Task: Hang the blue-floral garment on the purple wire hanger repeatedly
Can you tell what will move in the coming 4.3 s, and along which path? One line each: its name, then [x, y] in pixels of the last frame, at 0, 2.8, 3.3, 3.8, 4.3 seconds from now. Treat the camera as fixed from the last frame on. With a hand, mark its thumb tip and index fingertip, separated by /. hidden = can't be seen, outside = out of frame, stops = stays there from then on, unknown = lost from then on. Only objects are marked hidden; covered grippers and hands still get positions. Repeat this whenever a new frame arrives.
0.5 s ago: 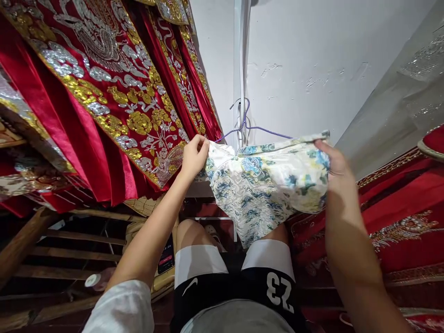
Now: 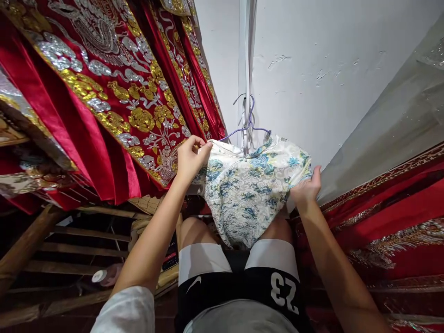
blue-floral garment: [248, 190] [235, 196] [235, 190] [239, 186] [241, 182]
left hand: [209, 143]/[205, 147] [215, 215]/[222, 211] [229, 211]/[228, 200] [225, 213]/[213, 207] [246, 222]/[248, 223]
right hand: [315, 160]/[301, 155] [246, 213]/[249, 224] [245, 215]/[244, 223] [247, 217]/[244, 228] [254, 181]/[253, 195]

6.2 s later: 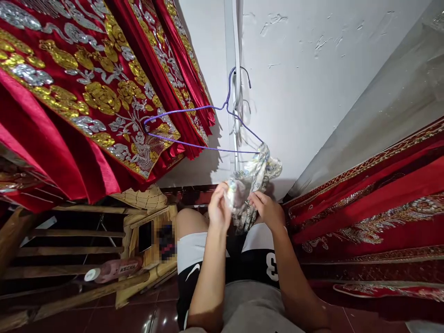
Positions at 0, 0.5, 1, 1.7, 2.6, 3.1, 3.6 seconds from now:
blue-floral garment: [250, 187] [254, 213] [248, 213] [224, 187] [245, 178] [240, 176] [235, 174]
purple wire hanger: [216, 125] [216, 125] [216, 125] [216, 125] [244, 127] [240, 123] [236, 120]
left hand: [225, 189]/[226, 198] [260, 209]/[261, 202] [232, 209]/[225, 215] [171, 170]/[176, 167] [206, 133]/[204, 141] unknown
right hand: [250, 193]/[250, 205] [247, 199]/[248, 201] [256, 201]/[260, 203] [256, 164]/[258, 166] [301, 149]/[303, 123] unknown

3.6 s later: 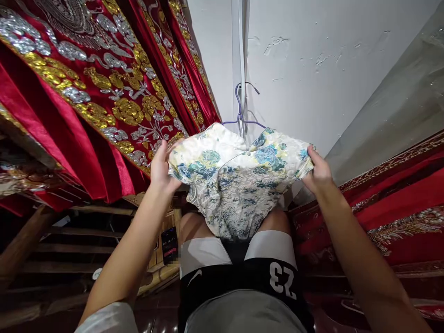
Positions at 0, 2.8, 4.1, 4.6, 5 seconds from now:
blue-floral garment: [239, 180] [230, 182] [243, 183] [237, 175] [245, 179]
right hand: [313, 140]/[291, 144] [244, 210]/[246, 226] [248, 149]/[246, 161] [244, 184]/[247, 193] [250, 203]/[250, 213]

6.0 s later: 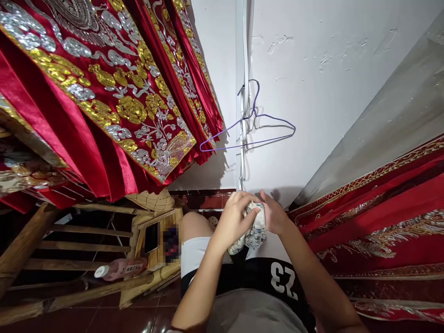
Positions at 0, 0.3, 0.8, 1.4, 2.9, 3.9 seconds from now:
blue-floral garment: [254, 228] [255, 219] [234, 201] [241, 189] [255, 184] [259, 179]
purple wire hanger: [250, 130] [250, 130] [250, 130] [269, 138] [258, 134] [254, 133]
left hand: [262, 211]/[262, 205] [246, 221]/[239, 226] [213, 207]/[204, 219] [201, 160]/[199, 170] [221, 147]/[223, 148] [203, 159]/[205, 166]

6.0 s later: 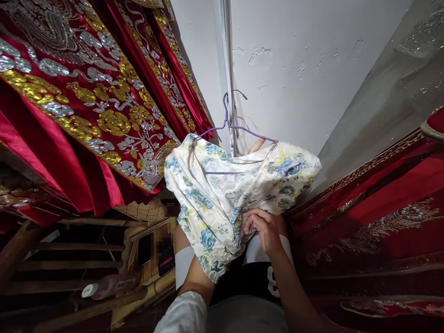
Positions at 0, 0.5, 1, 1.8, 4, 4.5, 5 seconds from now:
blue-floral garment: [225, 196] [230, 192] [229, 194] [231, 182] [256, 206] [248, 238] [238, 213]
right hand: [250, 214]/[245, 217] [241, 219]/[242, 233] [240, 218]/[244, 233] [241, 180]/[239, 190] [250, 218]/[255, 231] [237, 208]/[245, 217] [251, 182]/[241, 174]

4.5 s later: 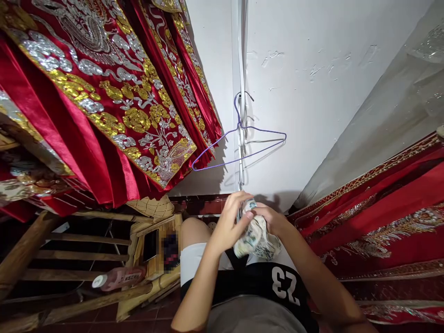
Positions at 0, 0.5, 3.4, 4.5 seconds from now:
blue-floral garment: [257, 236] [245, 212] [243, 185] [229, 164]
purple wire hanger: [240, 142] [240, 142] [179, 154] [249, 121]
left hand: [253, 214]/[257, 199] [216, 224]/[209, 231] [197, 160]/[197, 162] [216, 196]/[218, 187]
right hand: [246, 206]/[254, 215] [260, 181]/[249, 174] [271, 169]/[239, 157] [267, 149]/[275, 129]

